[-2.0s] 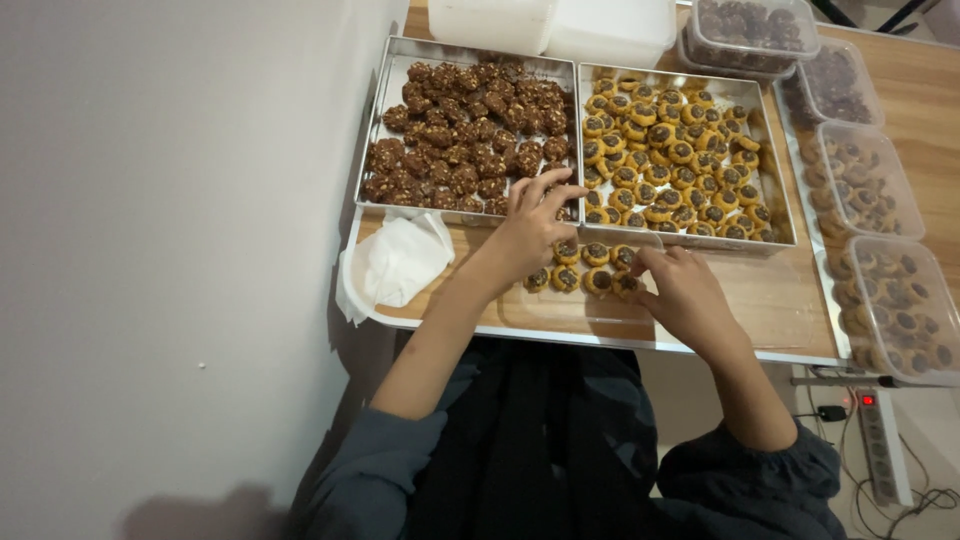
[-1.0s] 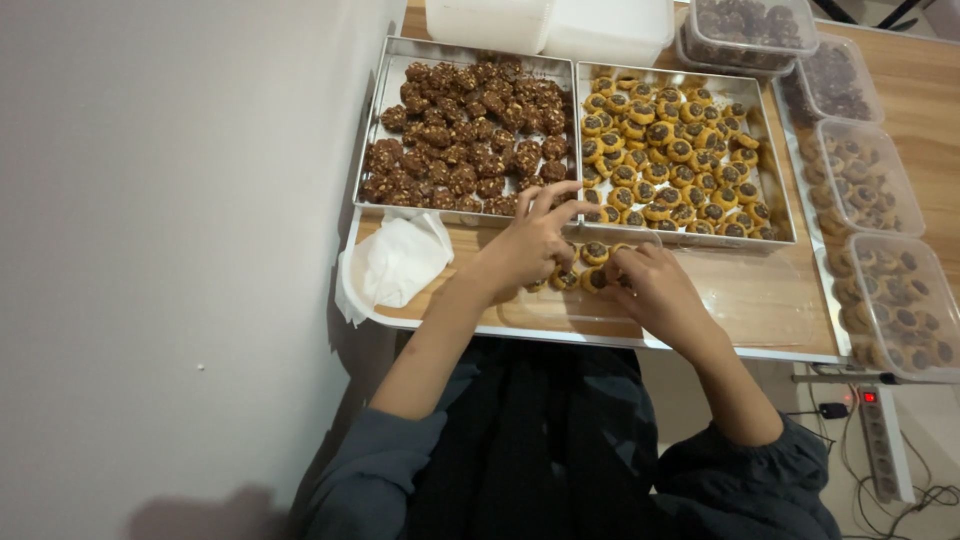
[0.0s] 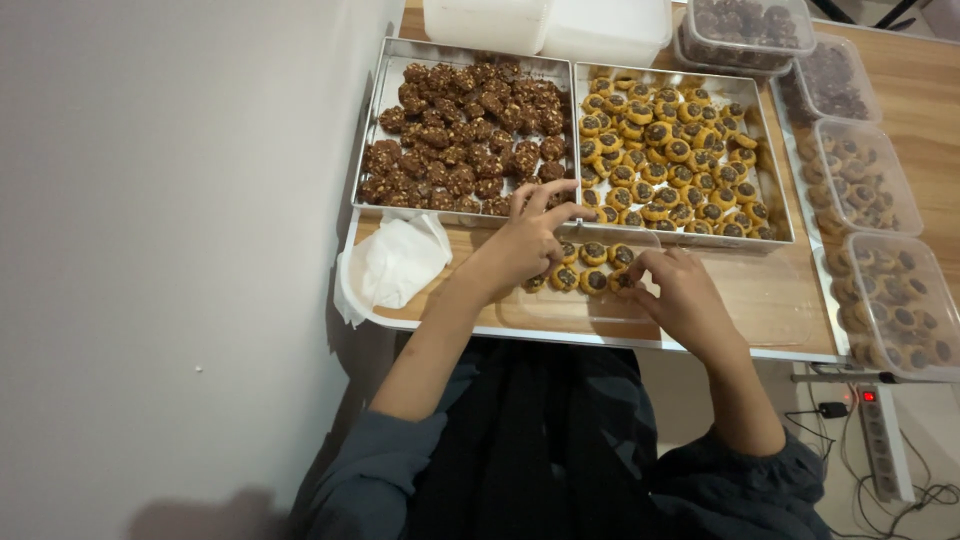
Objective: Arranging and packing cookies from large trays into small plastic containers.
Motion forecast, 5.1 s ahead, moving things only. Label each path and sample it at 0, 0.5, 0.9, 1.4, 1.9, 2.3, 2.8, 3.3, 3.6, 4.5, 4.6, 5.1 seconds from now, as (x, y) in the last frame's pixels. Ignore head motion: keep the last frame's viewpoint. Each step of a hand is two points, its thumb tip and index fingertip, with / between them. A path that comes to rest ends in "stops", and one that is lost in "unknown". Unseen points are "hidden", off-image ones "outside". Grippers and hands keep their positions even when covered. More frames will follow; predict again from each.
yellow cookie with chocolate center: (677, 150) (677, 150) (677, 150) (677, 150) (676, 150) (649, 181) (554, 294) (539, 303) stops
left hand: (561, 267)/(548, 282) (559, 264)/(548, 279) (558, 256)/(557, 268) (574, 240)/(558, 254) (573, 239)/(559, 252) (573, 222)/(556, 234) (564, 215)/(554, 234) (553, 211)/(553, 235) (553, 214)/(552, 239) (543, 275)/(559, 227) stops
right hand: (632, 297)/(635, 280) (625, 298)/(632, 280) (747, 209)/(758, 200) (675, 155)/(705, 117) (668, 160)/(688, 124) (637, 201)/(660, 153) (558, 315)/(548, 276) (561, 308)/(550, 287) (563, 302)/(543, 289) (572, 308)/(543, 282) (572, 307)/(544, 284) (595, 288)/(576, 256)

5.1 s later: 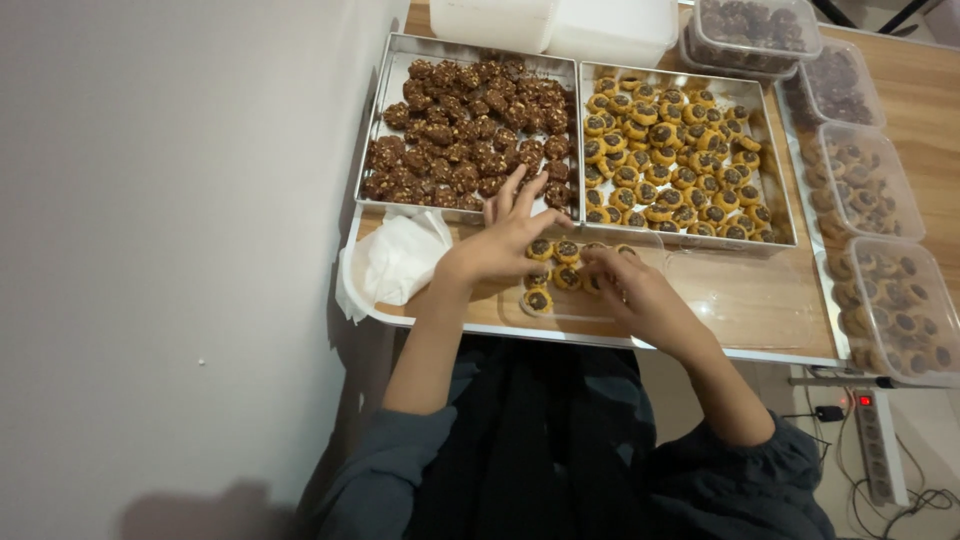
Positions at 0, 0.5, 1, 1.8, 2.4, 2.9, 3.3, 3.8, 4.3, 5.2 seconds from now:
yellow cookie with chocolate center: (730, 177) (730, 177) (730, 177) (730, 177) (730, 177) (730, 176) (731, 177) (733, 174) (591, 286) (565, 301)
left hand: (550, 269)/(561, 228) (550, 269)/(563, 229) (551, 250)/(567, 242) (535, 252)/(559, 278) (534, 229)/(562, 247) (541, 227)/(562, 247) (529, 228)/(562, 243) (533, 224)/(562, 237) (536, 217)/(563, 234) (545, 254)/(548, 281)
right hand: (599, 288)/(582, 255) (615, 280)/(597, 246) (624, 291)/(603, 259) (654, 289)/(634, 257) (737, 182)/(762, 156) (726, 182)/(742, 154) (728, 188)/(740, 157) (726, 187)/(741, 156) (588, 303)/(584, 259) (583, 312)/(572, 282)

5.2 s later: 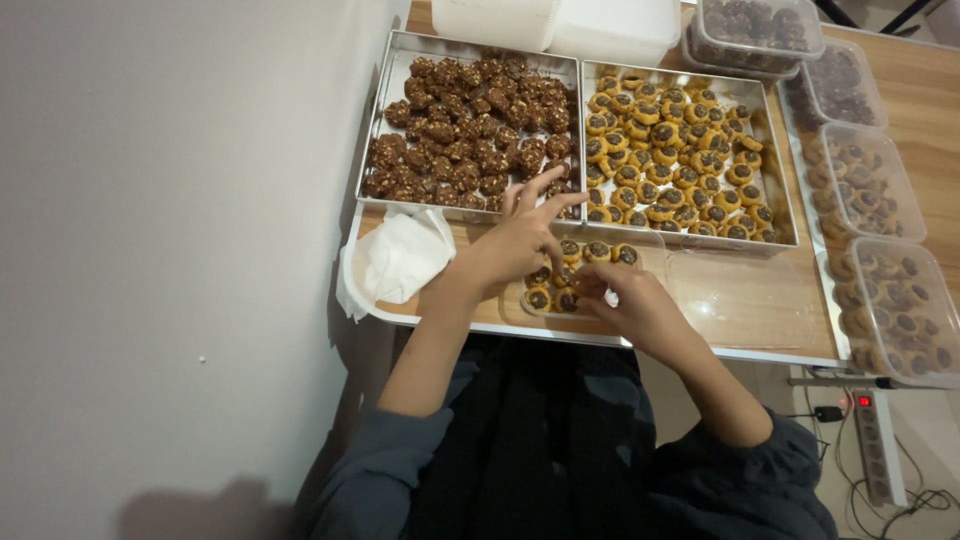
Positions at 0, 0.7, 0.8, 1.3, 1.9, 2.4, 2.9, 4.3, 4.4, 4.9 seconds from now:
yellow cookie with chocolate center: (595, 147) (595, 147) (595, 147) (595, 147) (595, 147) (597, 149) (621, 139) (600, 305) stops
left hand: (547, 254)/(550, 280) (549, 257)/(553, 278) (552, 256)/(557, 276) (550, 237)/(555, 259) (556, 216)/(552, 234) (552, 213)/(552, 227) (547, 210)/(551, 225) (566, 265)/(578, 284) stops
right hand: (585, 312)/(574, 281) (604, 293)/(590, 266) (608, 287)/(601, 263) (673, 242)/(689, 216) (645, 143)/(649, 122) (591, 161)/(601, 137) (616, 147)/(632, 126) (617, 297)/(610, 286) (625, 297)/(615, 290) (626, 282)/(617, 269)

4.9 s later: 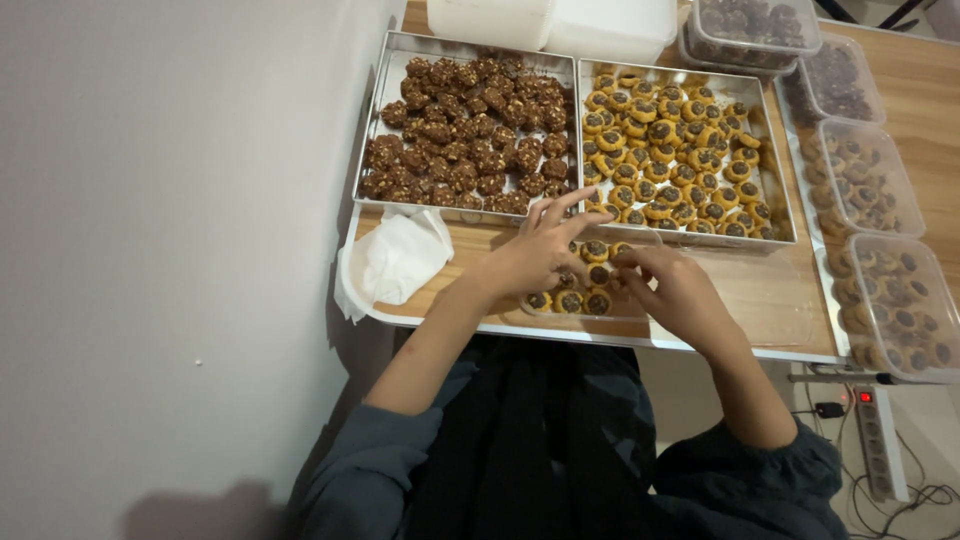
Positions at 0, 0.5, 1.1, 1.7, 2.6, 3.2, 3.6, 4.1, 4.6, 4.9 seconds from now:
left hand: (565, 269)/(581, 287) (566, 272)/(574, 291) (561, 272)/(577, 287) (561, 270)/(578, 284) (562, 266)/(577, 283) (567, 270)/(560, 273) (567, 268)/(562, 276) (561, 267)/(581, 266) (575, 237)/(562, 251) (566, 229)/(562, 245)
right hand: (624, 280)/(615, 267) (593, 292)/(606, 268) (601, 303)/(619, 289) (608, 315)/(603, 292) (638, 295)/(631, 260) (604, 289)/(578, 269) (601, 296)/(581, 276) (713, 229)/(716, 202) (640, 186)/(652, 153) (597, 173)/(620, 151)

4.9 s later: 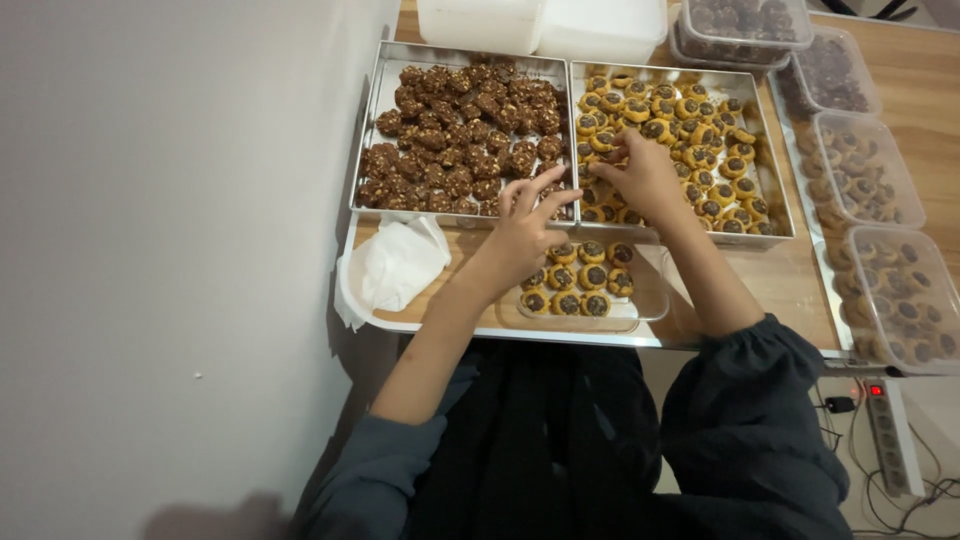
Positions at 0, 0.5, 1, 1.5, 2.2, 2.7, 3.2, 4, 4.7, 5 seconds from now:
yellow cookie with chocolate center: (598, 164) (603, 158) (634, 235) (618, 299) stops
right hand: (591, 172)/(613, 149) (593, 173)/(607, 146) (631, 258)/(634, 223) (635, 312)/(597, 270) (621, 309)/(621, 251) (618, 302)/(621, 250) (621, 287)/(621, 248) (617, 292)/(622, 249) (630, 304)/(628, 251) (625, 308)/(626, 247)

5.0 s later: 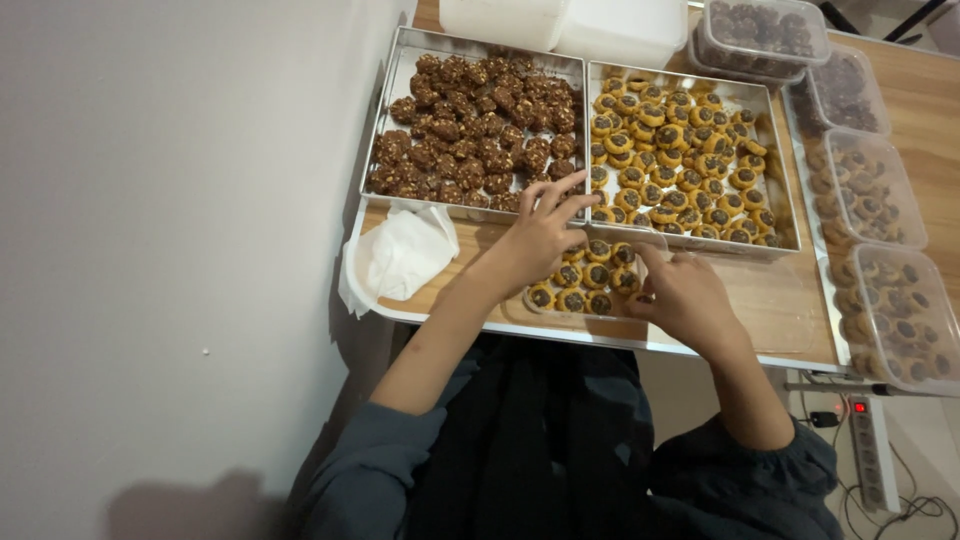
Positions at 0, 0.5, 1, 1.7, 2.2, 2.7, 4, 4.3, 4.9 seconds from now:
left hand: (569, 228)/(573, 248) (568, 227)/(573, 248) (586, 244)/(592, 260) (612, 268)/(603, 277) (619, 277)/(612, 280) (626, 281)/(615, 280) (619, 285)/(606, 281) (623, 282)/(615, 280) (624, 276)/(615, 275)

